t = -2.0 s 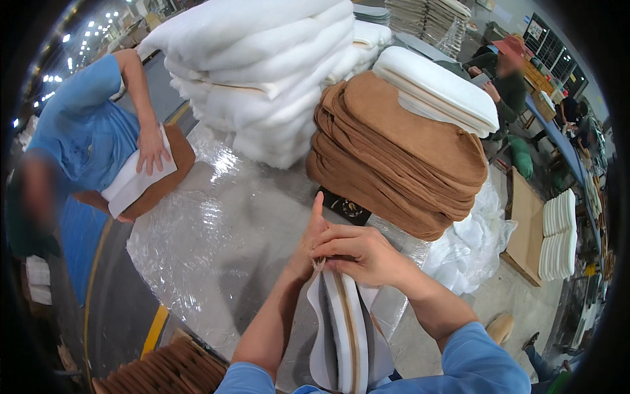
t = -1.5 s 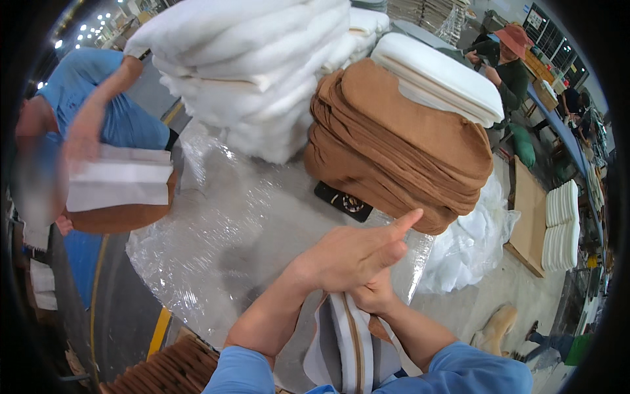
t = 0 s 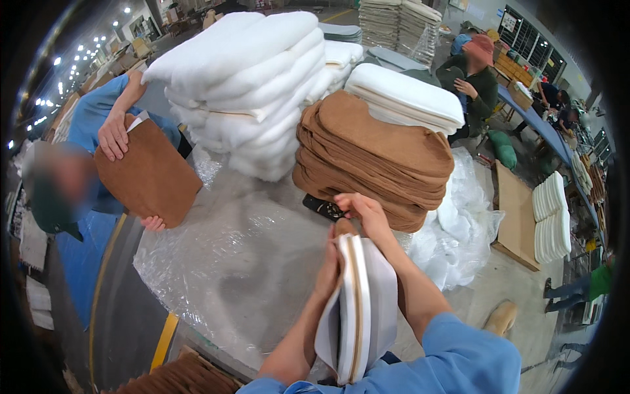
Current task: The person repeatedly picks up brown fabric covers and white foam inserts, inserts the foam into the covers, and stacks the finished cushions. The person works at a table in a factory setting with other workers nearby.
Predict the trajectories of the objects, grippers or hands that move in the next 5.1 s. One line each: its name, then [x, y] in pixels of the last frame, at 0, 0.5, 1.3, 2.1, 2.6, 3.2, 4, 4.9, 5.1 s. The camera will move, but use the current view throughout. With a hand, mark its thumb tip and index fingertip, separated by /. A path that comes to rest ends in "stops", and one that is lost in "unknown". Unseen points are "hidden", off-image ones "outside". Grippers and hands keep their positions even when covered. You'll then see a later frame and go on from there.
brown fabric-covered foam cushion: [354, 303] [381, 308] [321, 333] [333, 346] [337, 356] [336, 355] [332, 353] [325, 340] [322, 338]
left hand: [329, 244]/[335, 229] [315, 354]/[327, 350] [239, 370]/[255, 365] [279, 371]/[269, 356] [316, 337]/[304, 329] [307, 329]/[301, 336] [279, 391]/[281, 382] [304, 368]/[281, 358] [305, 367]/[278, 352]
right hand: [359, 192]/[339, 209] [413, 228]/[399, 224] [382, 271]/[364, 280] [352, 296]/[353, 296] [351, 290]/[347, 291] [341, 288]/[339, 295] [380, 331]/[377, 323] [331, 351]/[321, 333] [354, 327]/[346, 304]

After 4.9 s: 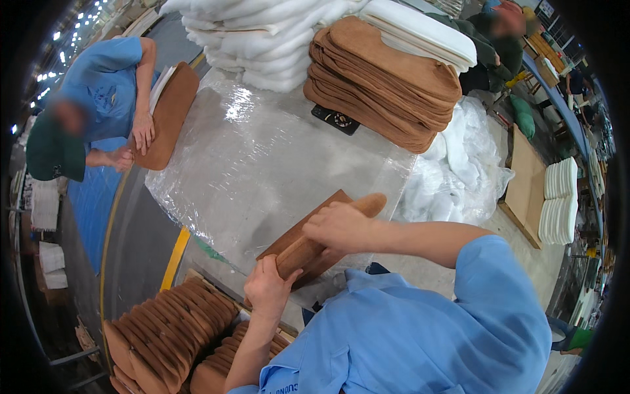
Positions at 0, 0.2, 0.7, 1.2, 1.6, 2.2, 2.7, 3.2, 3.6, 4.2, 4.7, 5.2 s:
brown fabric-covered foam cushion: [319, 242] [317, 240] [296, 225] [299, 221] [298, 225] [301, 214] [319, 216] [313, 234] [311, 229] [336, 296] [336, 294] [345, 304]
left hand: [297, 274]/[275, 258] [298, 272]/[272, 252] [249, 247]/[227, 240] [261, 248]/[247, 233] [248, 258]/[232, 252] [323, 287]/[282, 261] [331, 309]/[294, 264] [295, 266]/[284, 246] [299, 223]/[300, 209] [340, 272]/[338, 274] [340, 269]/[330, 264] [347, 263]/[337, 263]
right hand: [325, 255]/[315, 233] [349, 232]/[343, 205] [312, 164]/[318, 143] [283, 255]/[273, 223] [331, 244]/[328, 234] [322, 178]/[314, 178] [321, 179]/[317, 174] [284, 204]/[276, 207] [300, 168]/[288, 164] [355, 283]/[347, 273] unknown

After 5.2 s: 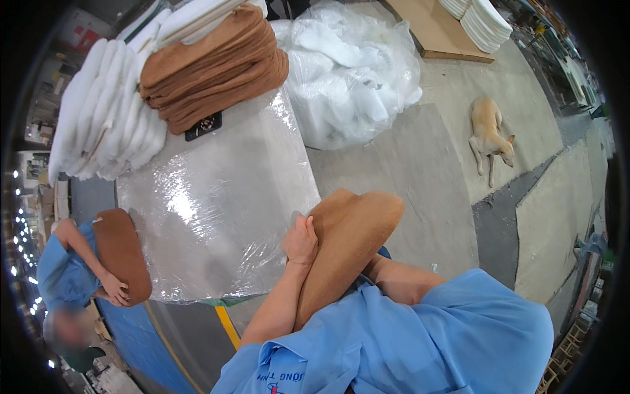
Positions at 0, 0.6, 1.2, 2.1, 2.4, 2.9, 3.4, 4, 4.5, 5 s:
brown fabric-covered foam cushion: [345, 251] [340, 258] [350, 261] [333, 245] [338, 243] [333, 241] [308, 272] [215, 282] [281, 267] [313, 263]
left hand: [311, 217]/[305, 224] [318, 228]/[308, 234] [334, 216]/[326, 227] [301, 242]/[294, 249] [294, 237]/[291, 249] [296, 238]/[292, 242] [281, 302]/[277, 296] [200, 290]/[205, 272] [279, 236]/[293, 245] [302, 229]/[292, 234]

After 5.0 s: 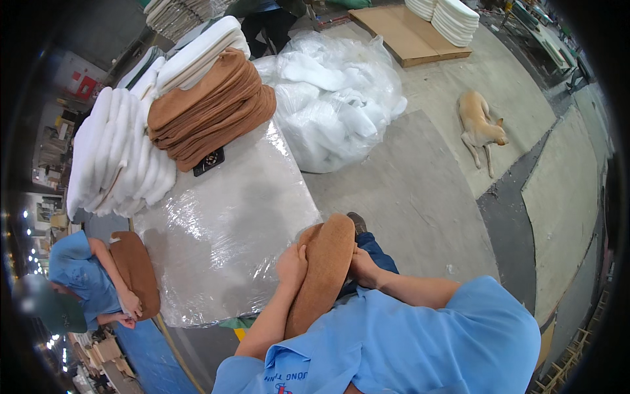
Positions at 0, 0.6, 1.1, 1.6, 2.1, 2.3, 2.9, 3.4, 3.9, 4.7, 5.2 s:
brown fabric-covered foam cushion: [321, 274] [338, 274] [329, 272] [323, 280] [310, 284] [305, 284] [284, 266] [279, 273] [275, 255] [267, 260] [238, 264]
left hand: [307, 244]/[298, 250] [317, 220]/[312, 229] [307, 216]/[301, 214] [322, 250]/[321, 239] [267, 335]/[272, 325] [250, 338]/[263, 325] [232, 324]/[238, 309] [245, 314]/[252, 305] [243, 323]/[249, 306] [240, 320]/[240, 307] [166, 276]/[173, 266]
right hand: [337, 251]/[332, 243] [346, 226]/[334, 232] [336, 225]/[336, 235] [330, 226]/[334, 244] [321, 202]/[320, 223] [329, 192]/[324, 224] [316, 182]/[308, 196] [289, 181]/[275, 201] [299, 173]/[299, 176] [302, 175]/[311, 181] [328, 249]/[326, 242]

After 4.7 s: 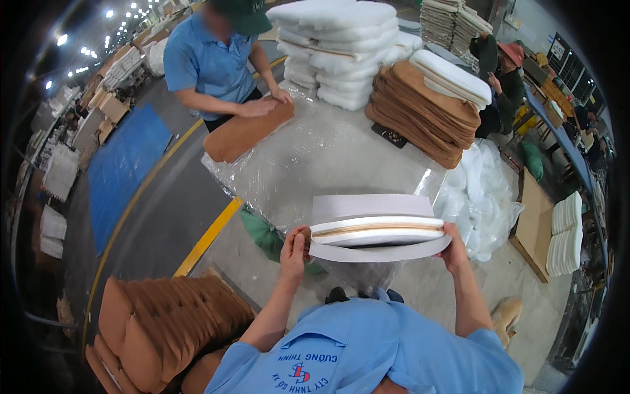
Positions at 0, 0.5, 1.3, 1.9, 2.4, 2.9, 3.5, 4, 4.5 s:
brown fabric-covered foam cushion: [374, 230] [367, 208] [369, 213] [374, 212] [379, 203] stops
left hand: [300, 234]/[307, 226] [305, 142]/[312, 144] [326, 158]/[341, 149] [347, 158]/[343, 156] [333, 139]/[341, 142] [346, 133]/[362, 139] [345, 127]/[347, 127] [351, 125]/[353, 131] [358, 111]/[358, 128]
right hand: [449, 221]/[442, 229] [419, 271]/[417, 266] [400, 188]/[392, 189] [349, 145]/[346, 143] [356, 147]/[352, 148] [371, 145]/[364, 150] [356, 115]/[345, 113] [365, 122]/[359, 115] [363, 147]/[355, 140]

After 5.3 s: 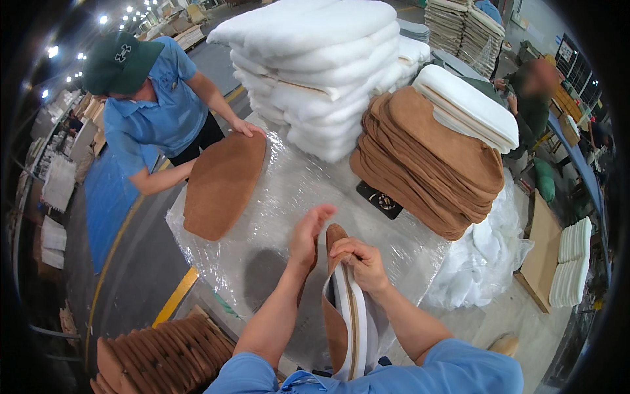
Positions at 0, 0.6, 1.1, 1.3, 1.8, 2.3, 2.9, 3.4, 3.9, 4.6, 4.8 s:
brown fabric-covered foam cushion: [348, 307] [349, 307] [351, 309] [353, 307] [357, 305] [353, 305] [355, 311] [333, 308] [338, 306] [310, 324] [315, 319]
left hand: [314, 211]/[329, 203] [343, 231]/[348, 227] [347, 234]/[349, 225] [348, 234]/[350, 225] [353, 233]/[346, 214] [362, 251]/[332, 216] [320, 332]/[334, 326] [286, 372]/[300, 353] [295, 362]/[286, 340] [257, 229]/[281, 228] [287, 231]/[304, 230]
right hand: [339, 255]/[335, 254] [342, 261]/[335, 258] [346, 263]/[337, 258] [345, 265]/[339, 261] [365, 178]/[346, 177] [340, 197]/[325, 187] [337, 218]/[331, 220] [355, 198]/[352, 209] [388, 206]/[383, 213] [353, 368]/[358, 358] [335, 339]/[335, 333]

